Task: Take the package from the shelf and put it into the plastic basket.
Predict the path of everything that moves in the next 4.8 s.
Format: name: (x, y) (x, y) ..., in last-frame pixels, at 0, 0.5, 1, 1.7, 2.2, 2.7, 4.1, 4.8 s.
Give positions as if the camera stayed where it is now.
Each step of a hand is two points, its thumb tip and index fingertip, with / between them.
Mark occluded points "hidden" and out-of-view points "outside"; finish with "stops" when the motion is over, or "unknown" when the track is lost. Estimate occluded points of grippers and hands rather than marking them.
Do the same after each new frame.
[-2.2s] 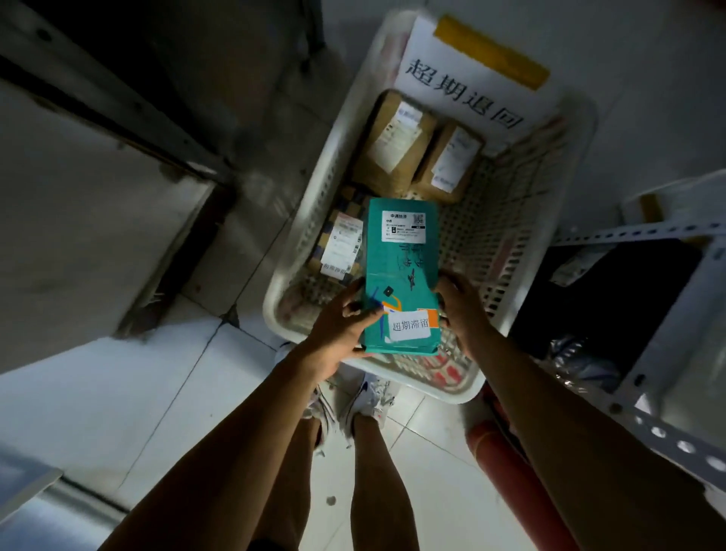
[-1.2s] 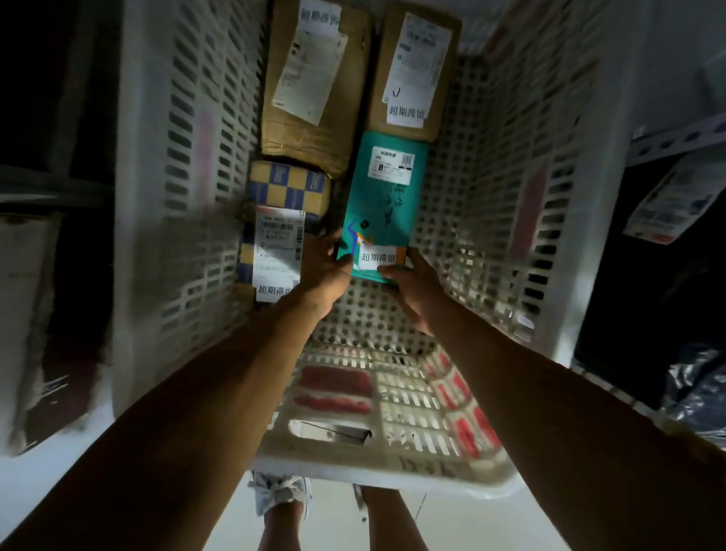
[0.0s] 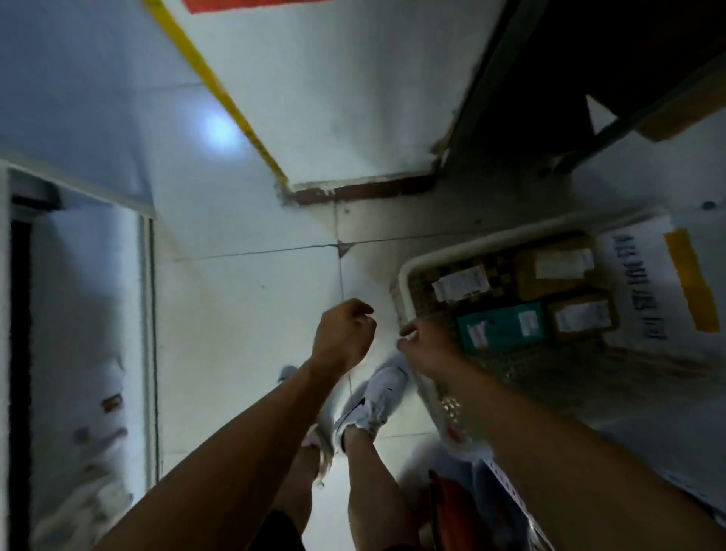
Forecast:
flat brown box with torn label: hidden outside outside outside outside (9, 484) (370, 295) (491, 322)
left hand: (365, 318)/(371, 310) (141, 426)/(150, 413) outside outside outside outside/(45, 540) (327, 313)/(332, 288) (466, 306)/(482, 297)
right hand: (396, 343)/(398, 335) (169, 393)/(171, 380) (2, 534)/(5, 523) outside outside outside/(19, 466) (390, 322)/(395, 305) (494, 352)/(497, 346)

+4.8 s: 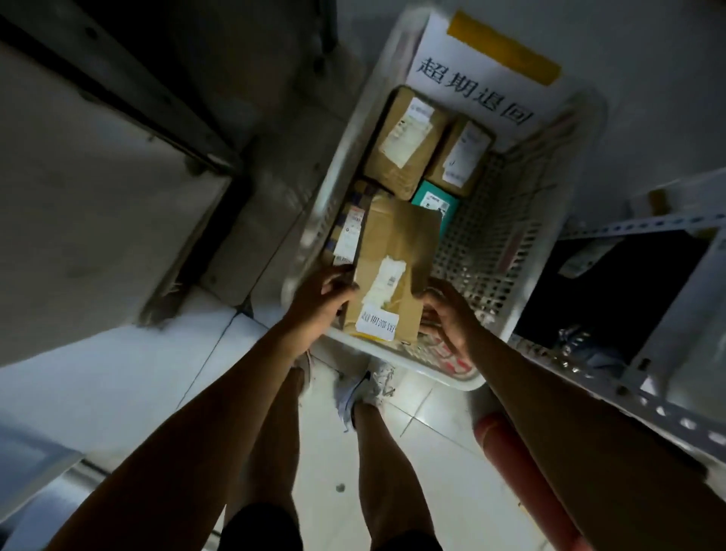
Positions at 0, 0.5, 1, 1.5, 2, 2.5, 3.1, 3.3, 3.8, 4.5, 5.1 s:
slim teal box: (433, 207) (433, 207) (433, 207) (433, 207) (433, 207) (418, 229) (420, 229) (420, 229) (420, 229) (420, 229) hidden
flat brown box with torn label: (392, 270) (392, 253) (406, 286) (405, 307) (389, 296) (396, 297) (399, 297) (399, 297) (393, 288) hidden hidden
left hand: (355, 293)/(359, 271) (363, 254)/(364, 248) (352, 266)/(351, 250) (377, 288)/(374, 269) (357, 284)/(356, 292) (358, 286)/(358, 293) (356, 284)/(360, 289) (359, 287)/(364, 293) (341, 287)/(341, 297) (233, 488)/(236, 473) outside
right hand: (415, 299)/(414, 287) (402, 274)/(405, 272) (418, 291)/(434, 278) (414, 298)/(411, 283) (402, 296)/(412, 273) (403, 284)/(418, 256) (420, 260)/(442, 262) (414, 302)/(435, 302) (374, 304)/(384, 303) (247, 445)/(248, 425) outside

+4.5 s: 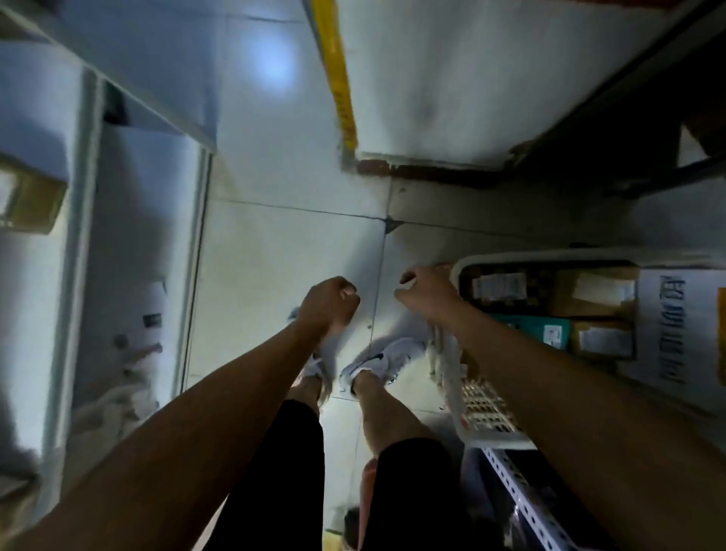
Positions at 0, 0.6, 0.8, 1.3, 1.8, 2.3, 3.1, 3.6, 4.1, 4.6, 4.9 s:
teal, blue and white Deeyeo box: hidden outside outside outside outside (9, 483) (125, 463) (152, 441) (177, 444) (176, 436) (191, 413)
left hand: (355, 296)/(354, 292) (119, 378)/(121, 369) (72, 434)/(71, 430) outside outside outside/(16, 521) (101, 550)/(125, 500) (131, 520)/(122, 500) (118, 511)/(158, 498) (136, 477)/(155, 470) (189, 436)/(160, 447)
right hand: (394, 293)/(400, 285) (146, 358)/(151, 347) (82, 411)/(86, 402) outside outside outside/(20, 488) (50, 472)/(76, 480) (57, 451)/(100, 447) (153, 475)/(130, 447) (115, 456)/(140, 407) (140, 427)/(149, 404)

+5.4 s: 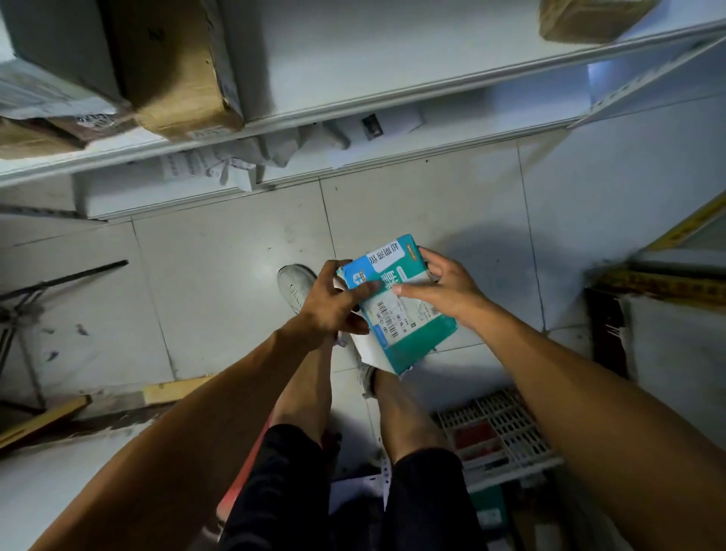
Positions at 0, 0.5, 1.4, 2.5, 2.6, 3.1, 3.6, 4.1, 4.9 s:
teal, blue and white Deeyeo box: (396, 304) (449, 271) (645, 431) outside outside outside outside outside outside
left hand: (379, 285)/(358, 273) (416, 264)/(396, 257) (591, 380)/(550, 330) outside/(584, 534) outside/(584, 538) outside outside outside outside/(639, 539)
right hand: (390, 289)/(401, 253) (483, 264)/(480, 272) (664, 466)/(598, 414) outside outside outside outside outside outside

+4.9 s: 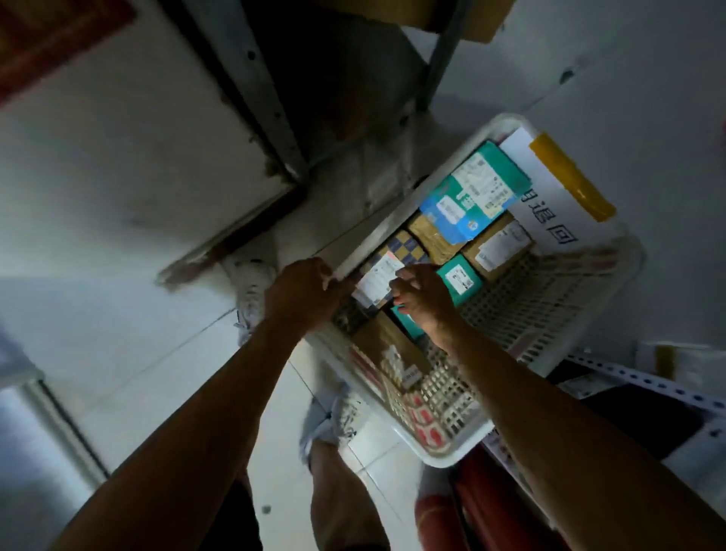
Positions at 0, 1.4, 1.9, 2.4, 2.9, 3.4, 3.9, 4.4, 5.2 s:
brown cardboard box marked 2: outside outside outside outside outside outside outside (228, 477) (463, 359)
left hand: (343, 277)/(332, 277) outside outside outside outside outside outside (200, 499)/(213, 441) (445, 353)/(444, 327)
right hand: (390, 286)/(393, 279) outside outside outside outside outside outside/(147, 520) (230, 469)/(255, 412) (467, 360)/(468, 346)

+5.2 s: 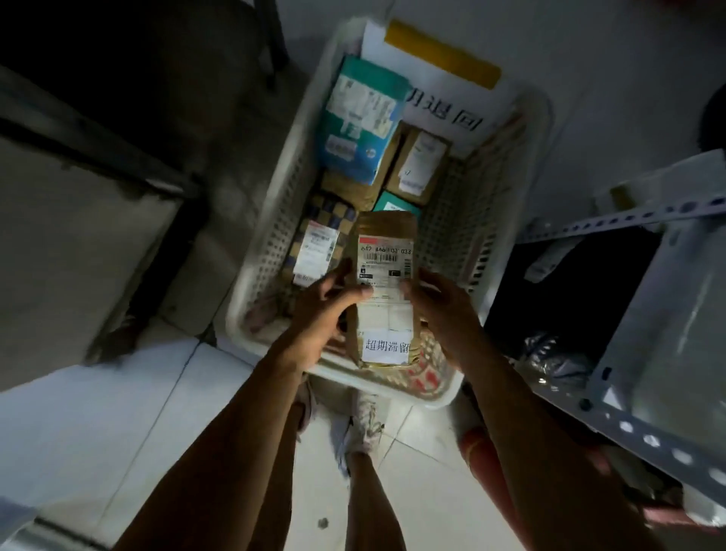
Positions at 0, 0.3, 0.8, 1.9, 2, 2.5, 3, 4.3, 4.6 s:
brown cardboard box marked 2: (386, 289) (430, 207) (474, 170) (434, 204) (434, 204) hidden hidden hidden hidden
left hand: (373, 292)/(368, 266) (418, 225)/(413, 211) (408, 196)/(410, 208) (266, 320)/(271, 314) (207, 366)/(213, 354) outside outside outside outside
right hand: (398, 288)/(403, 274) (383, 263)/(451, 231) (445, 204)/(484, 212) (318, 301)/(316, 290) (272, 332)/(274, 321) outside outside outside outside

